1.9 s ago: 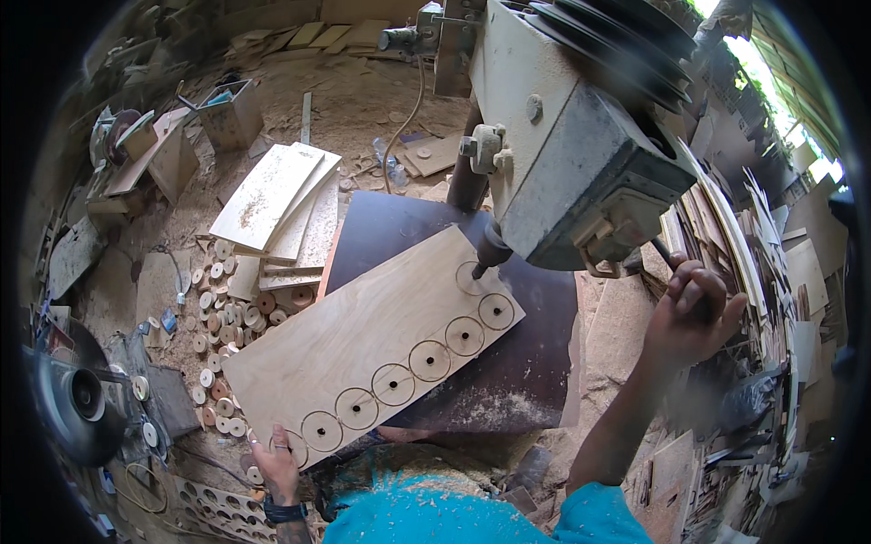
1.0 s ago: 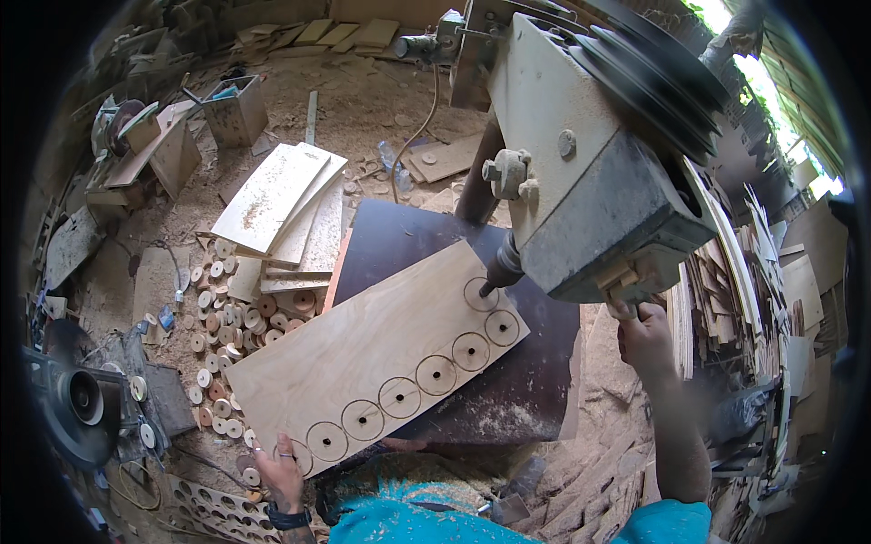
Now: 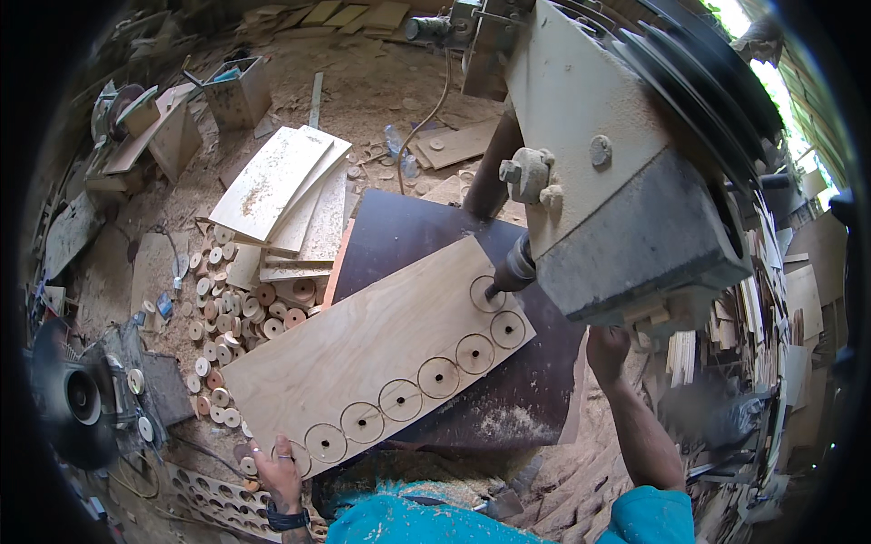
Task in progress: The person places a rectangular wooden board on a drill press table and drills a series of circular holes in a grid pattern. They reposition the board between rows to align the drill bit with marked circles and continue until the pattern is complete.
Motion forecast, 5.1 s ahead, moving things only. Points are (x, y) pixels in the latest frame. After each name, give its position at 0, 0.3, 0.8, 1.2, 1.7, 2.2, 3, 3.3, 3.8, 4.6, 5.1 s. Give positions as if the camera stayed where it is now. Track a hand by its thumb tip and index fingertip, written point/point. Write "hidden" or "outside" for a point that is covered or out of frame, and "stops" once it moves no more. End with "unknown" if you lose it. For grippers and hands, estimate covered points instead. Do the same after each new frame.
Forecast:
rectangular plywood board with circular cuts: (384, 354) (382, 346) (381, 338) (397, 309) (404, 294) (404, 293) (404, 295) (404, 295) (404, 276) stops
black drill press feed lever: hidden hidden hidden hidden hidden (723, 137) (688, 291) (677, 317) (653, 323) (626, 326) (650, 322)
left hand: (283, 434)/(257, 430) (292, 431)/(253, 422) (286, 416)/(260, 402) (280, 345)/(269, 337) (284, 318)/(275, 310) (284, 317)/(272, 309) (281, 316)/(275, 308) (280, 317)/(273, 310) (286, 271)/(279, 264) (292, 258)/(276, 251) (290, 257)/(281, 248)
right hand: (590, 320)/(592, 318) (658, 302)/(652, 297) (712, 82)/(697, 78) (706, 84)/(697, 68) (720, 87)/(721, 75) (759, 120)/(750, 110) (736, 352)/(719, 330) (735, 361)/(699, 320) (629, 313)/(634, 336) (607, 315)/(600, 322) (600, 301)/(596, 318)

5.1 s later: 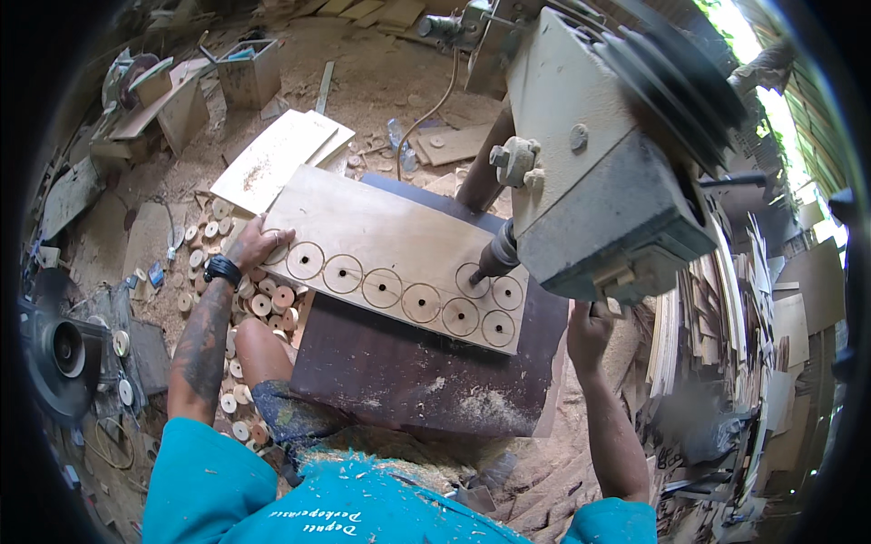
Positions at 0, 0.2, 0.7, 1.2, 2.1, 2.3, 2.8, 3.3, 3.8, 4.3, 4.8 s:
rectangular plywood board with circular cuts: (395, 254) (395, 254) (418, 260) (428, 267) stops
black drill press feed lever: (629, 314) (640, 311) hidden hidden (675, 280) (667, 289) (648, 309) (628, 319) (608, 325) (588, 326) (729, 188)
left hand: (287, 230)/(279, 222) (290, 230)/(280, 220) (306, 236)/(297, 227) (317, 245)/(304, 233) stops
right hand: (582, 294)/(577, 311) (677, 293)/(660, 288) (704, 99)/(698, 81) (711, 104)/(708, 90) (752, 333)/(703, 337) (734, 349)/(685, 354) (718, 385)/(652, 372) (594, 316)/(614, 298) (592, 310)/(588, 330) (571, 304)/(568, 313) (777, 203)/(752, 167)

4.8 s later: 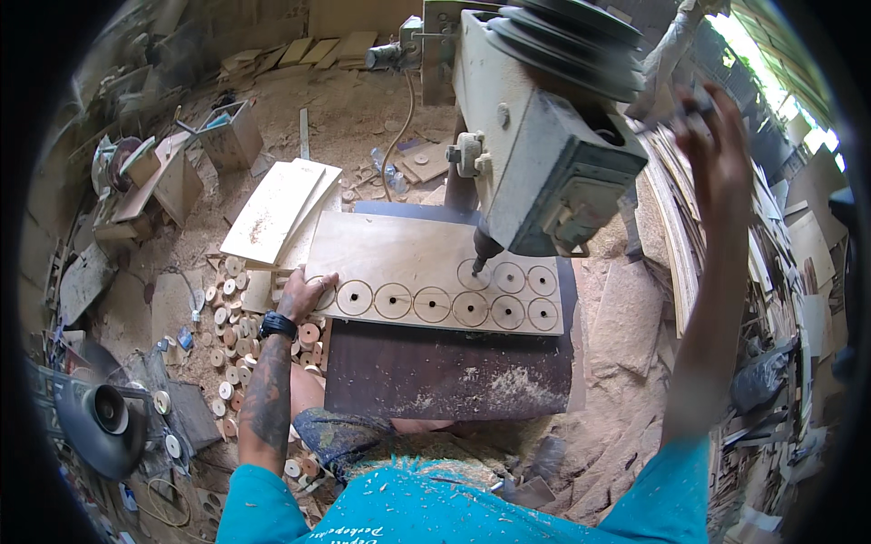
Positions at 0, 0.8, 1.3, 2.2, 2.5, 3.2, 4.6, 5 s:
rectangular plywood board with circular cuts: (435, 271) (465, 275) stops
black drill press feed lever: (676, 114) (643, 53) (637, 59) (632, 76) (633, 73) (641, 80) (656, 161) (638, 207)
left hand: (335, 275)/(318, 269) (367, 286)/(336, 255) (362, 284)/(334, 263) (344, 276)/(329, 270) (340, 272)/(327, 262) (343, 276)/(329, 265) (346, 270)/(323, 262) (356, 264)/(331, 266)
right hand: (724, 110)/(692, 87) (630, 38)/(619, 21) (645, 47)/(635, 28) (655, 51)/(647, 33) (651, 50)/(642, 32) (664, 59)/(656, 38) (714, 156)/(696, 137) (730, 237)/(680, 244)

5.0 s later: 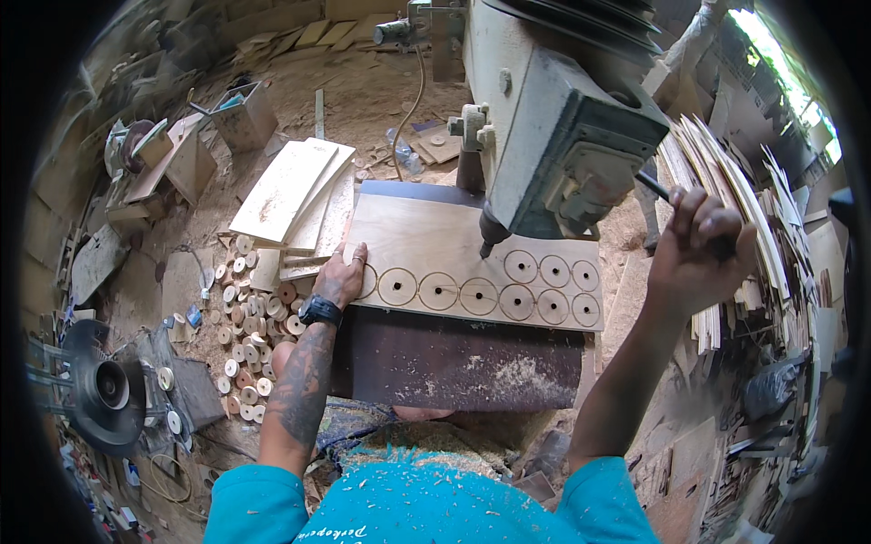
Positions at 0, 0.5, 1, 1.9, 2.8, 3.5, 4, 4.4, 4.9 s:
rectangular plywood board with circular cuts: (478, 260) (478, 261) (478, 262) (479, 262) (474, 262) (379, 290) stops
black drill press feed lever: (663, 193) (639, 227) (632, 248) (616, 278) hidden (672, 55) (664, 49) (713, 141) (698, 204)
left hand: (365, 244)/(340, 246) (363, 244)/(343, 247) (362, 247)/(343, 245) (365, 251)/(347, 249) (351, 249)/(329, 263) (256, 285)/(253, 291) (252, 288)/(248, 291) (251, 288)/(240, 302) (251, 285)/(239, 302)
right hand: (759, 233)/(706, 237) (728, 261)/(649, 270) (602, 251)/(611, 271) (597, 277)/(600, 268) (664, 9)/(654, 2) (664, 8)/(656, 6) (669, 7)/(663, 1) (747, 131)/(731, 118) (741, 198)/(724, 213)

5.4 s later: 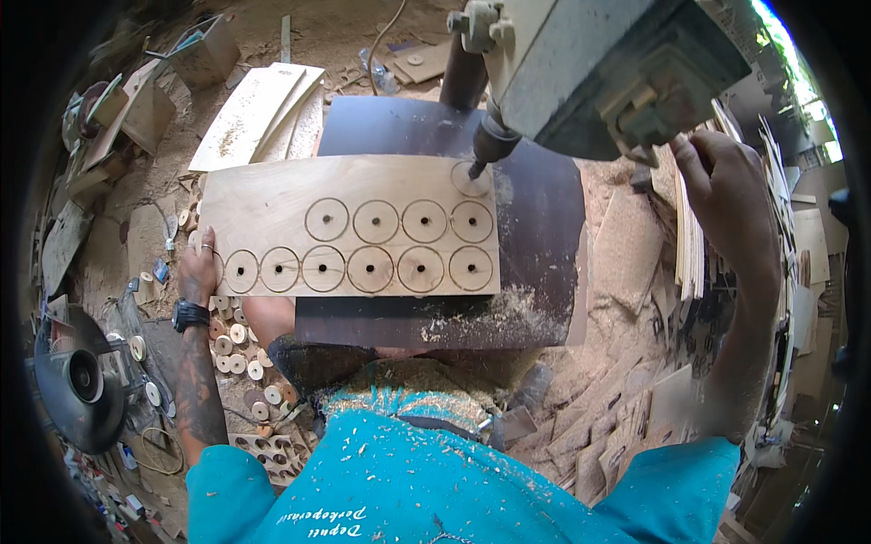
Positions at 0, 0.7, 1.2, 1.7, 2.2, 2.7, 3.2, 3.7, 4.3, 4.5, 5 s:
rectangular plywood board with circular cuts: (348, 222) (351, 224) (351, 226) (353, 232) (351, 227) (369, 219) (386, 219) stops
black drill press feed lever: (697, 155) hidden hidden hidden (686, 196) (707, 104) (706, 5) (720, 18) (713, 117) (706, 131) (686, 153)
left hand: (210, 227)/(201, 244) (211, 226)/(203, 241) (211, 229)/(203, 247) (216, 230)/(205, 251) (227, 232)/(211, 242) (241, 228)/(218, 236) (260, 219)/(236, 230) (256, 219)/(234, 229) stops
right hand: (674, 141)/(688, 161) (635, 158)/(652, 205) (619, 169)/(624, 209) (603, 177)/(600, 195) (725, 164)/(694, 145) unknown

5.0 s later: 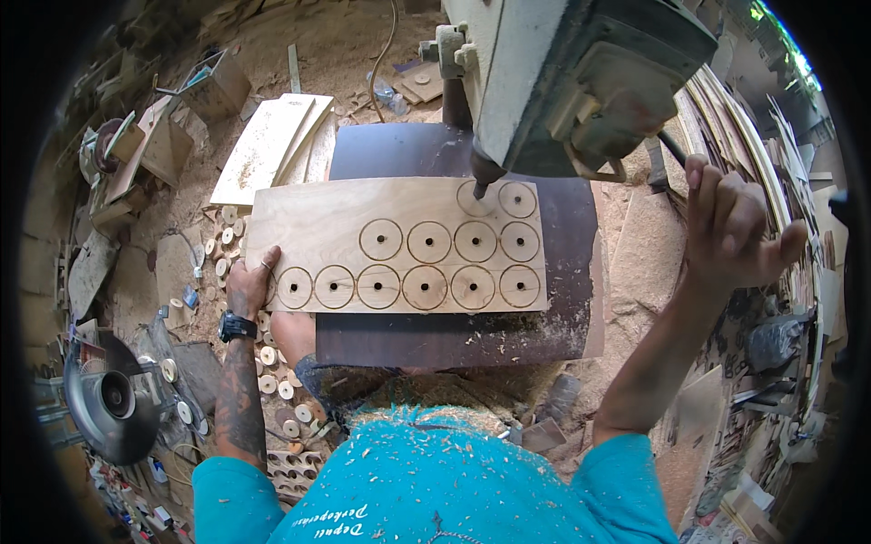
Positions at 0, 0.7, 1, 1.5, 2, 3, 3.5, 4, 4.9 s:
rectangular plywood board with circular cuts: (399, 243) (398, 246) (399, 246) (397, 247) (398, 248) (424, 236) stops
black drill press feed lever: (676, 152) (646, 183) (632, 180) (617, 195) hidden hidden outside outside (695, 107)
left hand: (276, 249)/(259, 263) (274, 250)/(257, 264) (273, 251)/(257, 264) (273, 252)/(256, 265) (272, 253)/(256, 263) (293, 244)/(271, 259) stops
right hand: (801, 226)/(730, 250) (620, 187)/(632, 213) (615, 179)/(623, 220) (599, 179)/(605, 213) (586, 175)/(591, 201) unknown

